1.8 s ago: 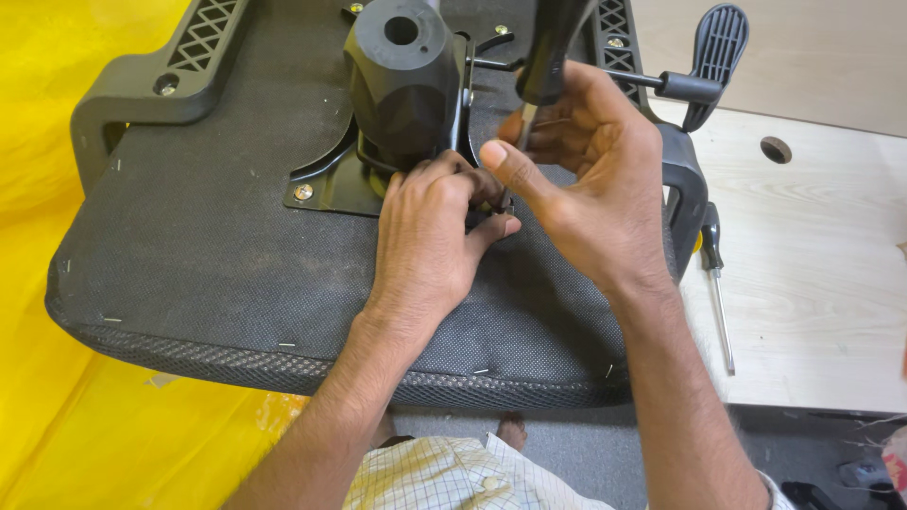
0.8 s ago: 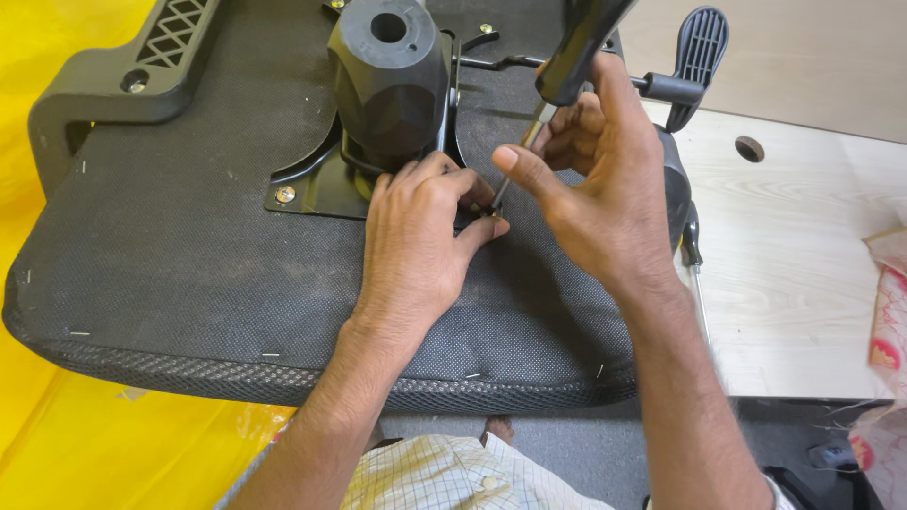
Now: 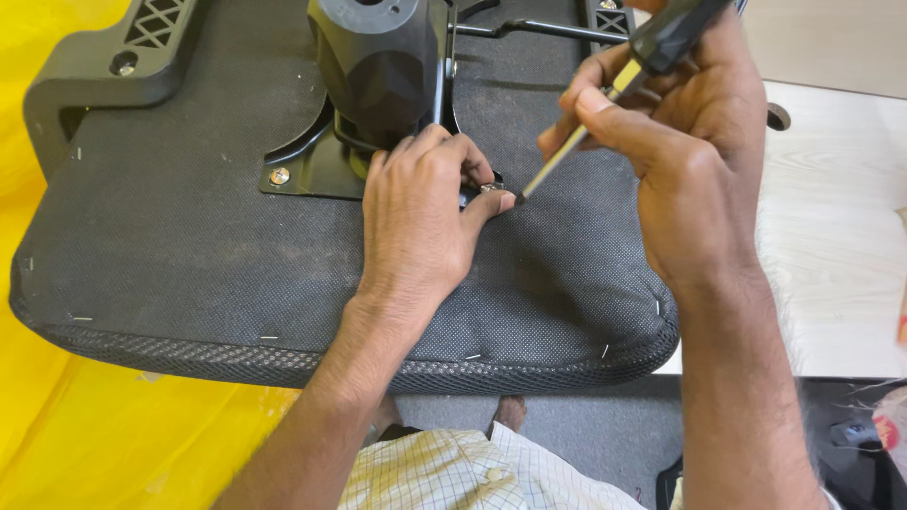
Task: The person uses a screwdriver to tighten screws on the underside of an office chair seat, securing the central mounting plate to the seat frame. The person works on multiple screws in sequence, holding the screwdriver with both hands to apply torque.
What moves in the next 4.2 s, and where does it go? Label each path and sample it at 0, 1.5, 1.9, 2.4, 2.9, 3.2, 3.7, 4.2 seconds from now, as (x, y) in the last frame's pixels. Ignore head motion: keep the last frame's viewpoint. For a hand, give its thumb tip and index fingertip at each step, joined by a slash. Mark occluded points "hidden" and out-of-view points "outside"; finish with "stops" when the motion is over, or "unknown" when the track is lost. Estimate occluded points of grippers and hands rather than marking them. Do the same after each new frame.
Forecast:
large black-handled screwdriver: (663, 40) (619, 70) (626, 11) (633, 11) (621, 24) (615, 25) (595, 19) (580, 10)
brass screw: (489, 188) (479, 198) (482, 201) (487, 203) stops
left hand: (515, 204)/(481, 190) (491, 206)/(486, 198) (491, 213)/(485, 197) (497, 213)/(487, 196) (493, 211)/(485, 199) (493, 211)/(485, 199) (495, 221)/(487, 195) (497, 220)/(486, 195)
right hand: (597, 95)/outside (606, 88)/(575, 101) (631, 23)/(580, 32) (575, 62)/(594, 12) (562, 73)/(581, 20) (548, 70)/(587, 16) (534, 84)/(555, 38) (520, 74)/outside

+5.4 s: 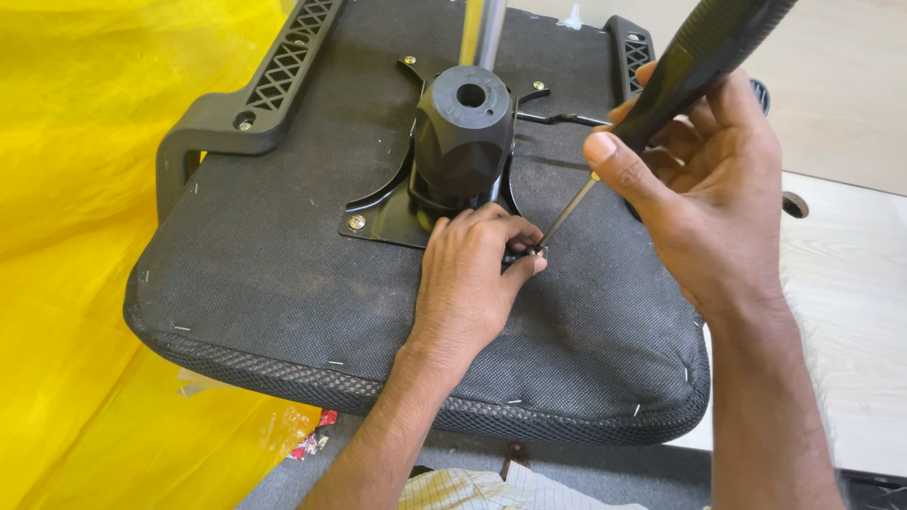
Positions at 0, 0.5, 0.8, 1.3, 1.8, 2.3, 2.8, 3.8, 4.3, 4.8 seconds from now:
large black-handled screwdriver: (652, 111) (637, 107) (644, 112) (653, 112) (648, 115) (637, 107) (634, 118) (622, 112) (612, 113) (626, 122)
right hand: (592, 143)/(646, 72) (579, 154)/(626, 81) (588, 164)/(622, 85) (586, 158)/(626, 76) (574, 160)/(616, 84) (576, 142)/(624, 77) (580, 154)/(624, 78) (562, 161)/(603, 76) (564, 153)/(606, 90) (572, 158)/(620, 90)

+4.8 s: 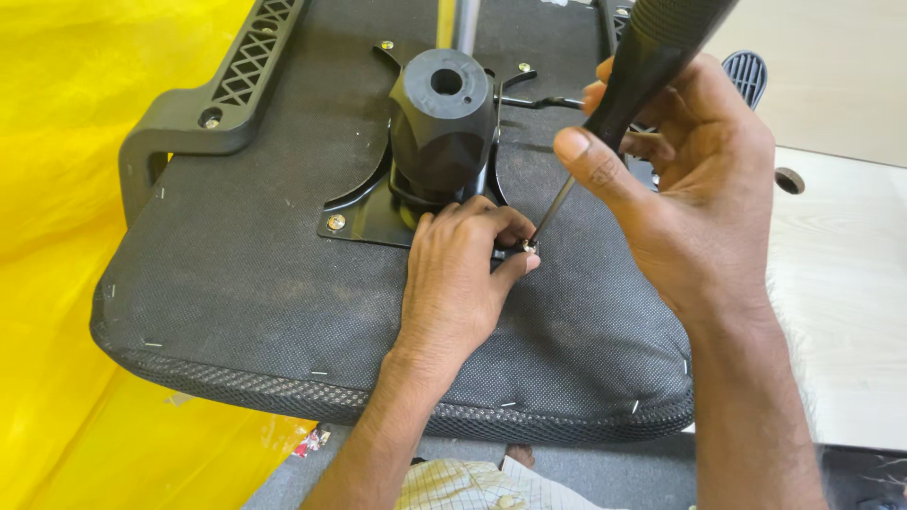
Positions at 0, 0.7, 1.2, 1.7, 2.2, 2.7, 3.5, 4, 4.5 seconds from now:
large black-handled screwdriver: (618, 108) (642, 93) (686, 79) (868, 183) (850, 290) (886, 310) (738, 272) (651, 228) (425, 111)
brass screw: (529, 248) (530, 249) (527, 250) (577, 228) (728, 253) (780, 277) hidden hidden hidden
left hand: (537, 263)/(528, 239) (540, 263)/(529, 239) (538, 267)/(524, 248) (593, 242)/(571, 226) (746, 250)/(708, 246) (813, 291)/(765, 273) (694, 292)/(626, 238) (419, 268)/(391, 237) (350, 232)/(335, 209)
right hand: (561, 148)/(611, 73) (586, 128)/(632, 64) (678, 104)/outside (769, 150)/(802, 147) (733, 274)/(736, 260) (785, 307)/(829, 306) (706, 271)/(713, 272) unknown

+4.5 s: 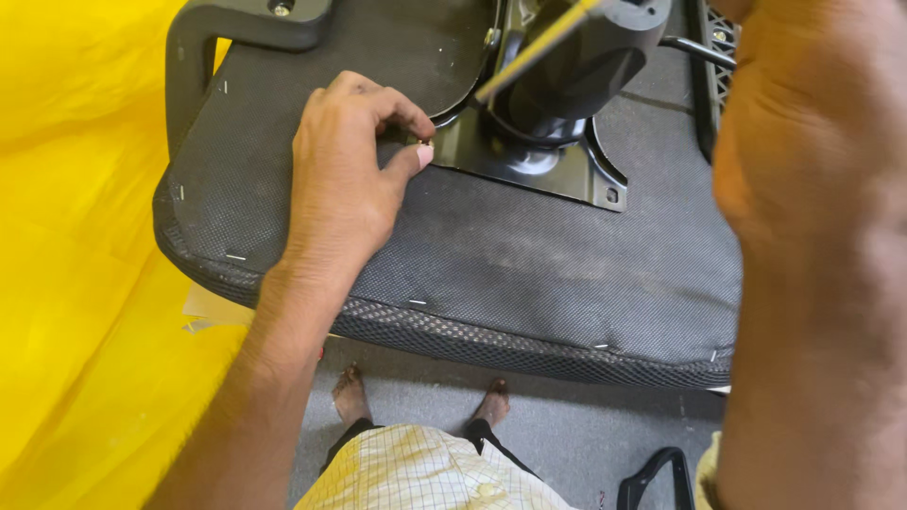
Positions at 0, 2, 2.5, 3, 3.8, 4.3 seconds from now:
large black-handled screwdriver: (556, 34) (446, 15) hidden hidden outside outside
brass screw: (425, 143) (414, 151) (410, 154) hidden hidden hidden
left hand: (427, 158)/(419, 130) (407, 144)/(415, 129) (407, 140)/(411, 129) (410, 154)/(405, 133) (419, 160)/(397, 138) (422, 158)/(393, 139)
right hand: (826, 3)/(816, 37) (484, 1)/outside unknown

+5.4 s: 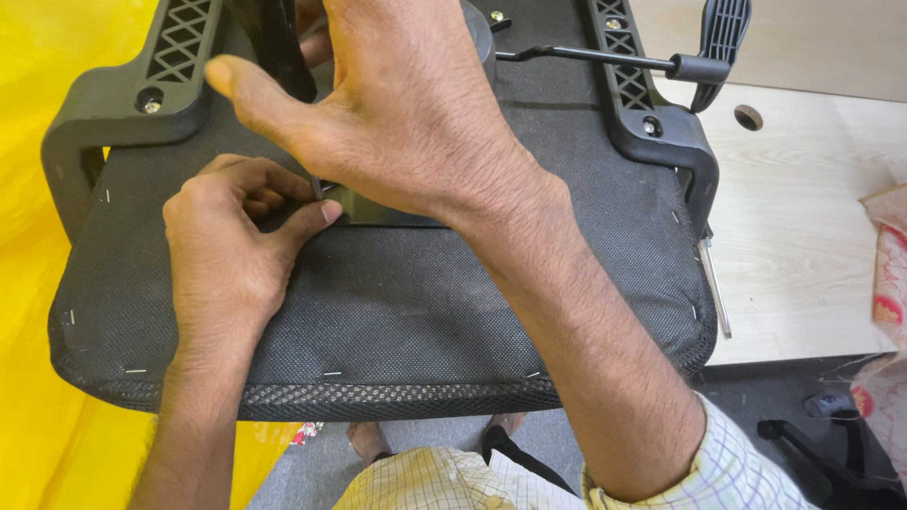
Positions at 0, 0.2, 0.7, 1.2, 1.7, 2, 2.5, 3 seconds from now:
large black-handled screwdriver: (286, 64) (275, 50) (276, 60) (270, 58) (271, 56) (270, 50) (271, 46) (283, 59)
right hand: (244, 75)/(293, 29) (235, 69)/(300, 32) (237, 71)/(293, 36) (220, 81)/(297, 38) (231, 75)/(285, 20) (215, 76)/(284, 2) (210, 85)/(309, 18) (220, 65)/(314, 31)

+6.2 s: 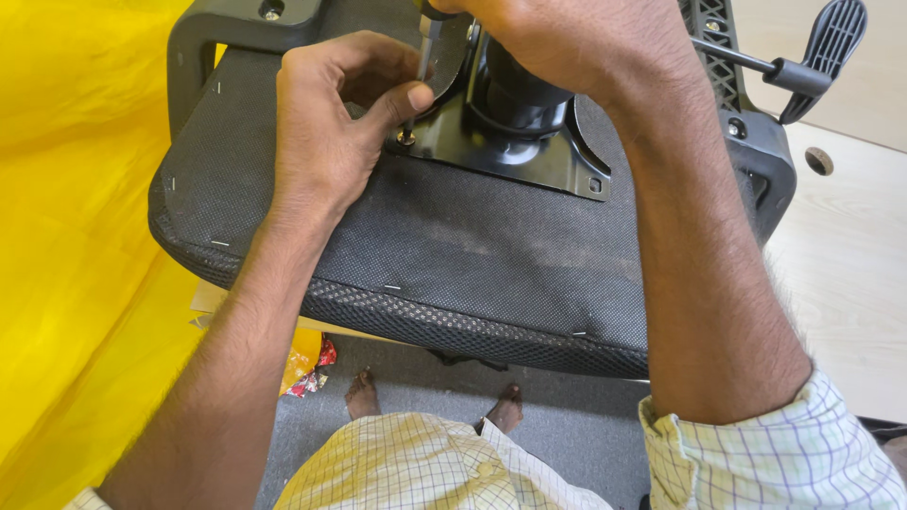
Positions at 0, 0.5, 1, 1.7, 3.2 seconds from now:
large black-handled screwdriver: (437, 11) (424, 24) (421, 21) outside outside
left hand: (441, 96)/(420, 79) (439, 96)/(406, 92) (445, 98)/(400, 89) (432, 123)/(402, 111) (425, 147)/(406, 124)

